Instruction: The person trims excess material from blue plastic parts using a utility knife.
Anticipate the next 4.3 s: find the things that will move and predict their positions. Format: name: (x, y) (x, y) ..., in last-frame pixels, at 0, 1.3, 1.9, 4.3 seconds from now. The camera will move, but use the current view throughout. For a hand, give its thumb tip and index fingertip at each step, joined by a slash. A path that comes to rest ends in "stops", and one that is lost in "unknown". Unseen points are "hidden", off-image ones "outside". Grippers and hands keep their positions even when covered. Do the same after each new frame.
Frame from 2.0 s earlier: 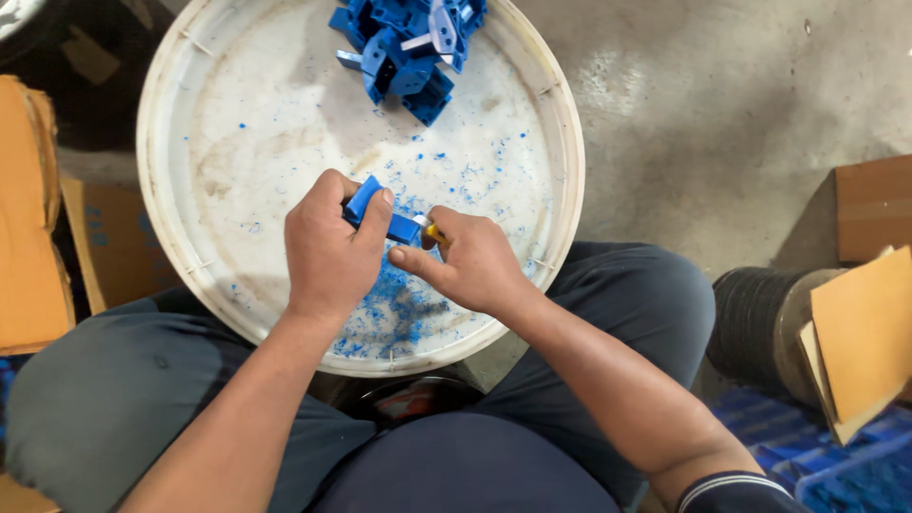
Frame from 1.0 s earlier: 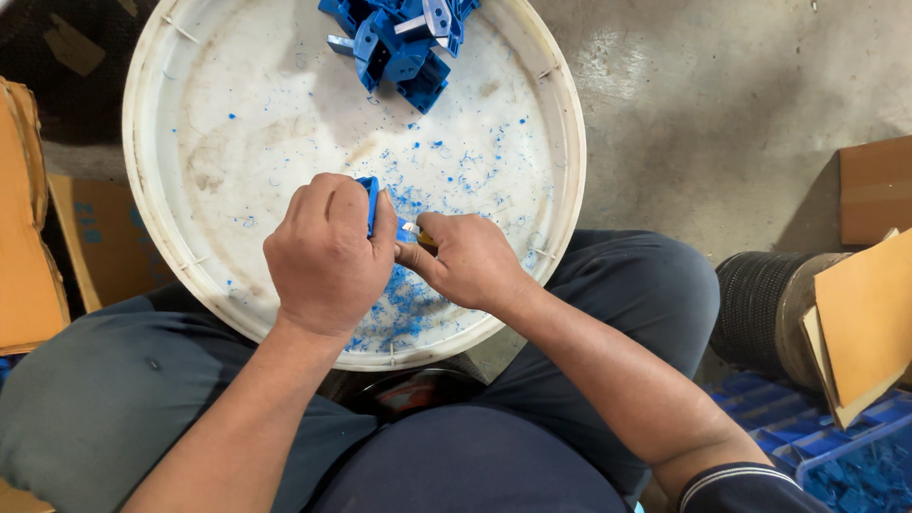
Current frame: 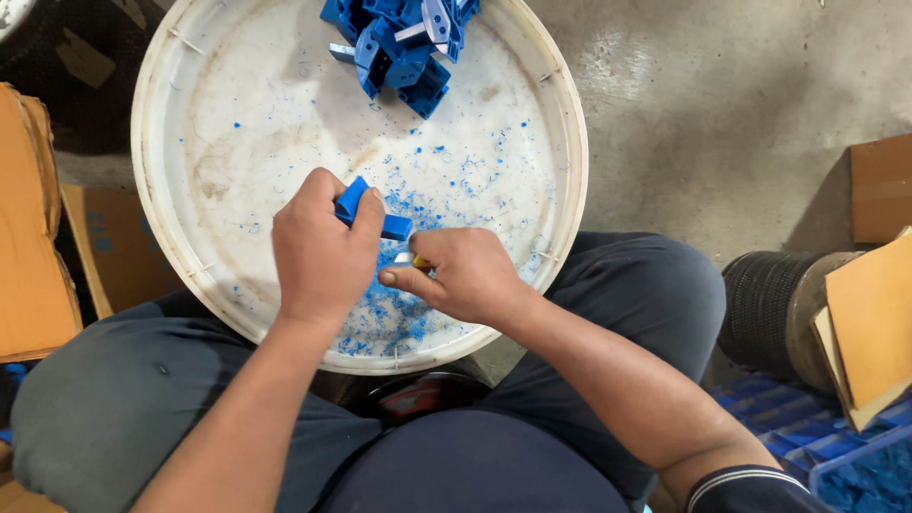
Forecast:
yellow utility knife: (420, 262) (589, 166) (429, 194) hidden
blue plastic part: (369, 211) (22, 242) hidden hidden
left hand: (376, 194)/(349, 214) (61, 242)/outside (99, 389)/outside unknown
right hand: (385, 277)/(433, 270) (558, 152)/(563, 141) (386, 209)/(376, 164) (423, 88)/(435, 74)

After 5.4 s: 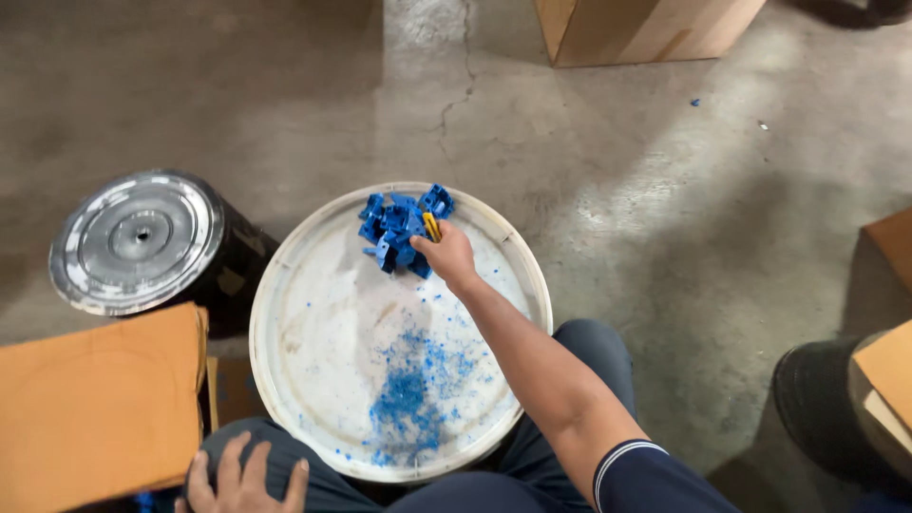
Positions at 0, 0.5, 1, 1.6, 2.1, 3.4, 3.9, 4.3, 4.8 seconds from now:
yellow utility knife: (432, 227) (420, 316) (440, 315) (430, 331) (464, 296) (406, 346) stops
blue plastic part: (415, 225) (397, 293) (385, 342) (399, 347) (359, 303) (384, 354) (385, 352) stops
left hand: (299, 462)/(259, 449) (400, 319)/(391, 278) (384, 328)/(393, 310) (403, 339)/(398, 325) (361, 300)/(360, 290) (389, 311)/(386, 304) (391, 307)/(388, 302) stops
right hand: (411, 238)/(427, 238) (398, 338)/(402, 322) (444, 321)/(432, 302) (411, 330)/(414, 323) (448, 306)/(442, 293) (371, 396)/(403, 351) (370, 387)/(407, 351) (365, 388)/(411, 353) (369, 381)/(411, 359)

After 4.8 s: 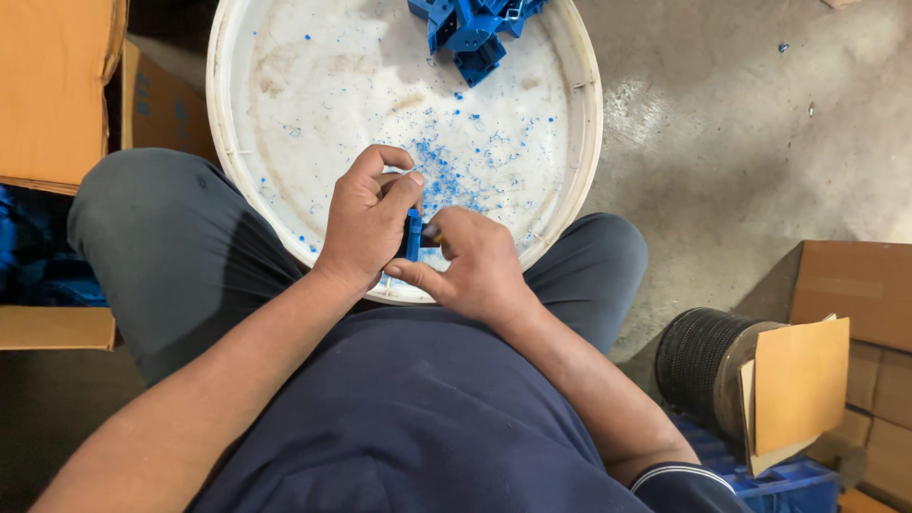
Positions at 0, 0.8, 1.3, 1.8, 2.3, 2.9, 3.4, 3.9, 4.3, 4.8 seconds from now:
yellow utility knife: (433, 234) (434, 245) (437, 256) (453, 222) (446, 227) (434, 240) (439, 241) (446, 237) (446, 231) (437, 238)
blue plastic part: (410, 232) (413, 230) (413, 225) (406, 236) (406, 238) (409, 235) (414, 234) (407, 218) (415, 200) (413, 199)
left hand: (419, 178)/(416, 171) (419, 175)/(415, 173) (410, 170)/(406, 169) (397, 182)/(393, 215) (404, 185)/(410, 206) (409, 180)/(410, 212) (416, 181)/(412, 216) (404, 181)/(403, 202) (418, 216)/(415, 217) (421, 206)/(414, 210)
right hand: (388, 273)/(440, 250) (390, 267)/(443, 254) (397, 261)/(450, 259) (405, 264)/(440, 223) (394, 285)/(440, 229) (389, 275)/(444, 243) (391, 275)/(440, 249) (407, 245)/(447, 252) (405, 242)/(446, 245) (404, 244)/(447, 255)

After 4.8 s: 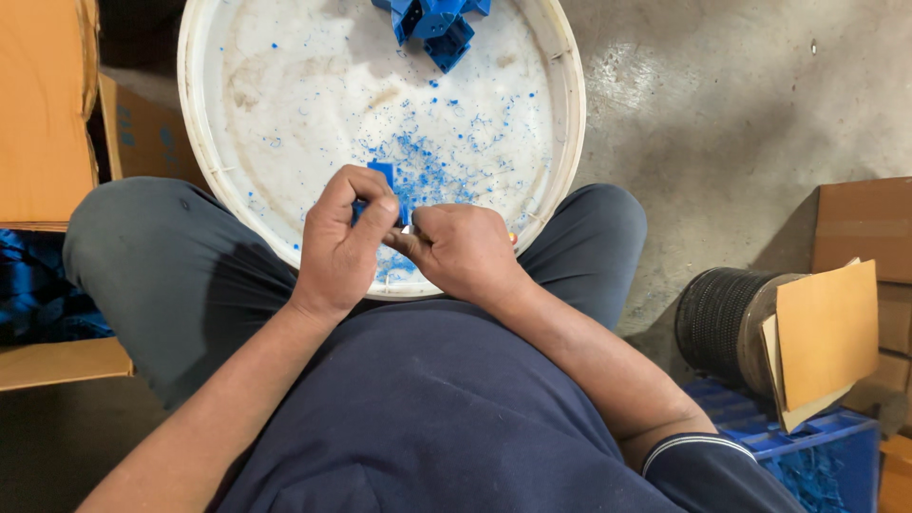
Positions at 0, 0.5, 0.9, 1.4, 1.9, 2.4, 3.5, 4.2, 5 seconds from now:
yellow utility knife: (418, 231) (418, 222) (413, 222) (413, 225) (411, 240) (411, 240) (422, 223) (419, 201) (412, 221)
blue plastic part: (382, 195) (380, 224) (381, 226) (379, 224) (379, 215) (377, 212) (371, 203) (373, 223) (372, 217)
left hand: (392, 202)/(385, 206) (378, 176)/(382, 206) (382, 173)/(385, 207) (379, 167)/(385, 201) (374, 160)/(382, 194) (372, 158)/(379, 196) (321, 162)/(343, 177) (345, 165)/(357, 189) (350, 156)/(359, 185)
right hand: (384, 241)/(431, 246) (375, 280)/(412, 223) (373, 288)/(415, 224) (372, 276)/(414, 231) (372, 266)/(419, 241) (371, 268)/(417, 241) (381, 238)/(426, 239) (420, 193)/(422, 200) (398, 230)/(413, 231)

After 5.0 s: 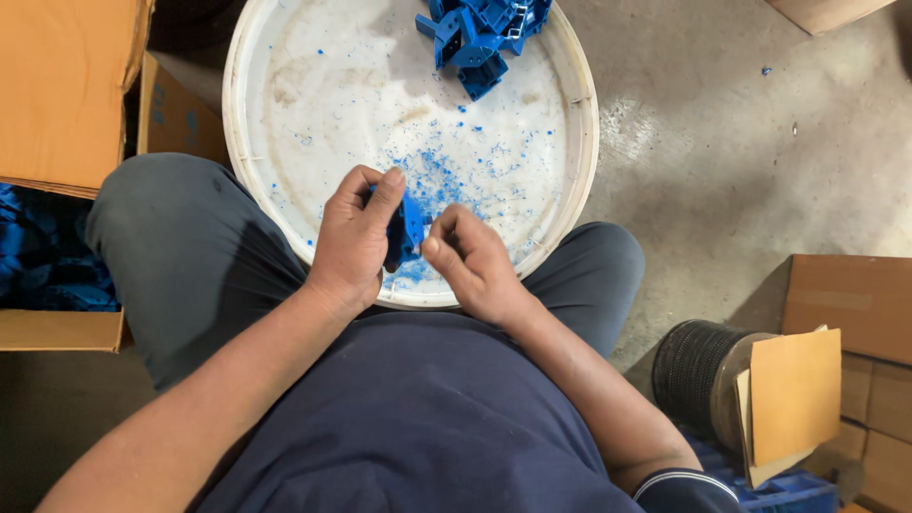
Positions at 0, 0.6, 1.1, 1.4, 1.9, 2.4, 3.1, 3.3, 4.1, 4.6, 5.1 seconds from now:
yellow utility knife: (439, 237) (439, 229) (440, 231) (438, 239) (451, 236) (433, 244) (439, 257) (442, 240) (439, 231) (430, 243) (428, 265)
left hand: (394, 168)/(395, 196) (391, 174)/(385, 191) (397, 174)/(390, 195) (412, 177)/(400, 194) (400, 182)/(392, 193) (396, 166)/(389, 205) (390, 173)/(388, 187) (402, 177)/(391, 170) (406, 194)/(403, 203) (406, 196)/(400, 206) (400, 190)/(394, 202)
right hand: (426, 244)/(437, 246) (401, 258)/(431, 228) (401, 260)/(432, 230) (399, 267)/(439, 244) (405, 259)/(440, 246) (394, 268)/(432, 242) (400, 267)/(445, 266) (407, 251)/(435, 257) (397, 287)/(429, 235) (387, 283)/(435, 254) (387, 272)/(436, 270)

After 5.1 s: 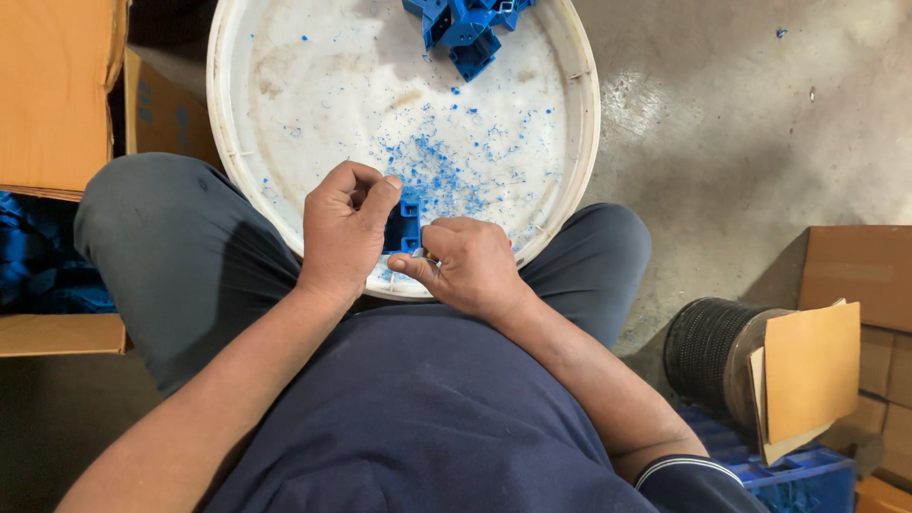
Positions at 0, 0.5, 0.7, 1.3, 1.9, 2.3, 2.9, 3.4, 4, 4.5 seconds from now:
yellow utility knife: (430, 256) (451, 219) (446, 228) (441, 232) (447, 225) (440, 229) (439, 234) (447, 230) (445, 239) (447, 226)
blue plastic part: (402, 225) (402, 229) (402, 237) (405, 239) (405, 228) (410, 229) (410, 227) (410, 207) (412, 206) (396, 229)
left hand: (396, 182)/(391, 194) (377, 178)/(394, 194) (379, 186)/(395, 199) (390, 188)/(399, 209) (383, 178)/(382, 224) (392, 182)/(387, 225) (396, 185)/(389, 221) (403, 226)/(401, 223) (408, 229)/(406, 225) (389, 189)/(398, 196)
right hand: (389, 267)/(440, 261) (412, 245)/(432, 222) (402, 260)/(442, 238) (402, 259)/(443, 242) (405, 252)/(440, 233) (397, 255)/(439, 228) (406, 254)/(444, 247) (406, 252)/(443, 241) (407, 246)/(454, 254) (402, 260)/(437, 228)

